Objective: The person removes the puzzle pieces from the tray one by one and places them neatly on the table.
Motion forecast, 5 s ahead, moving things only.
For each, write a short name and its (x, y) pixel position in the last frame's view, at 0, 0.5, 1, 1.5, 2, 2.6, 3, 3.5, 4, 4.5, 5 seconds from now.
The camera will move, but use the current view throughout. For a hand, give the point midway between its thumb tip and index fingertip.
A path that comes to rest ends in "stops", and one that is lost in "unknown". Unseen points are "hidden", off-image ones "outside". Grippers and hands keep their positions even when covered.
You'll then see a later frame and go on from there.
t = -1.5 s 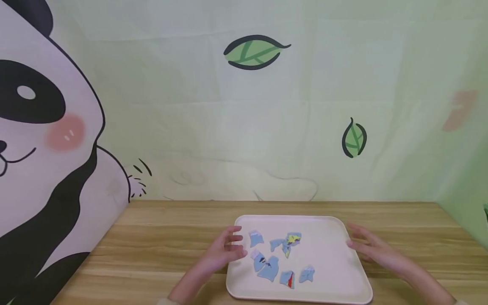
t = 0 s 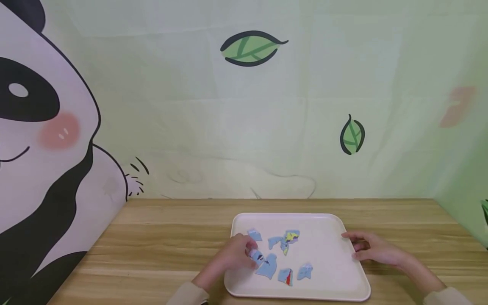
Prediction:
small blue puzzle piece with white corner and black mark: (257, 257) (255, 256) (255, 257) (254, 259) (235, 241) (220, 227) stops
left hand: (253, 249) (252, 249) (252, 251) (253, 252) (235, 233) (219, 220) (215, 218) (212, 218) (226, 224) (250, 239) (261, 250)

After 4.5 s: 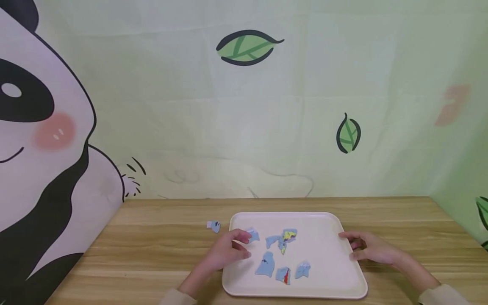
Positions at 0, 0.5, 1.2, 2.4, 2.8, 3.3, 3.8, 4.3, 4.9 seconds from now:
large blue puzzle piece with black dash: (266, 265) (266, 265) (268, 264) (263, 260) (253, 258) (228, 245) (216, 244) stops
left hand: (247, 238) (259, 249) (265, 255) (260, 254) (250, 250) (227, 237) (216, 236) (212, 239) (212, 238)

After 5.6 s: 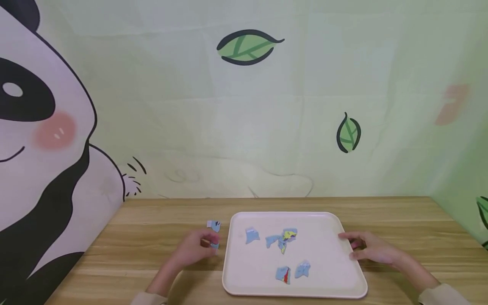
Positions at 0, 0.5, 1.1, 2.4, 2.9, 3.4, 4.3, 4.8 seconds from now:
blue puzzle piece with red stripe: (283, 274) (283, 274) (283, 274) (284, 273) (287, 274) (286, 276) (276, 274) (260, 265)
left hand: (219, 238) (243, 245) (267, 256) (280, 264) (282, 267) (282, 270) (271, 267) (258, 259)

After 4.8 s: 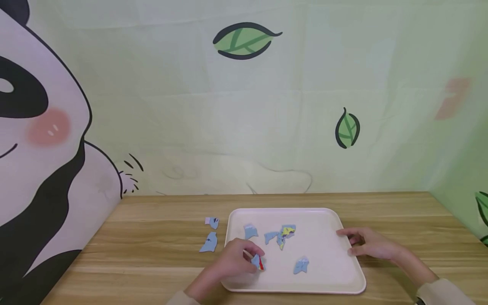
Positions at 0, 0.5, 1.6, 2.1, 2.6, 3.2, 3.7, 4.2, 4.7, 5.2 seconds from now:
blue puzzle piece with red stripe: (258, 262) (234, 255) (210, 261) stops
left hand: (256, 255) (236, 248) (212, 253) (209, 254) (213, 252) (249, 248) (277, 250) (291, 255) (296, 255) (296, 256)

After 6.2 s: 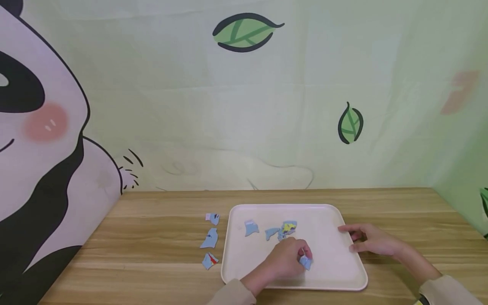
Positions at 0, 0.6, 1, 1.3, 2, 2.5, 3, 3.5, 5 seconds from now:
small blue puzzle piece with white markings: (306, 262) (292, 262) (272, 255) (255, 250) (221, 262) (208, 274) (207, 280) stops
left hand: (296, 256) (285, 254) (268, 247) (255, 243) (222, 253) (210, 266) (210, 271) (208, 271) (242, 228)

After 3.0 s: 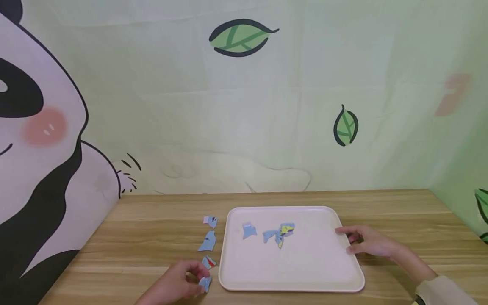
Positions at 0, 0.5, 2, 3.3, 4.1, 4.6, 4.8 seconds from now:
left hand: (208, 274) (205, 274) (240, 231) (248, 219) (248, 224) stops

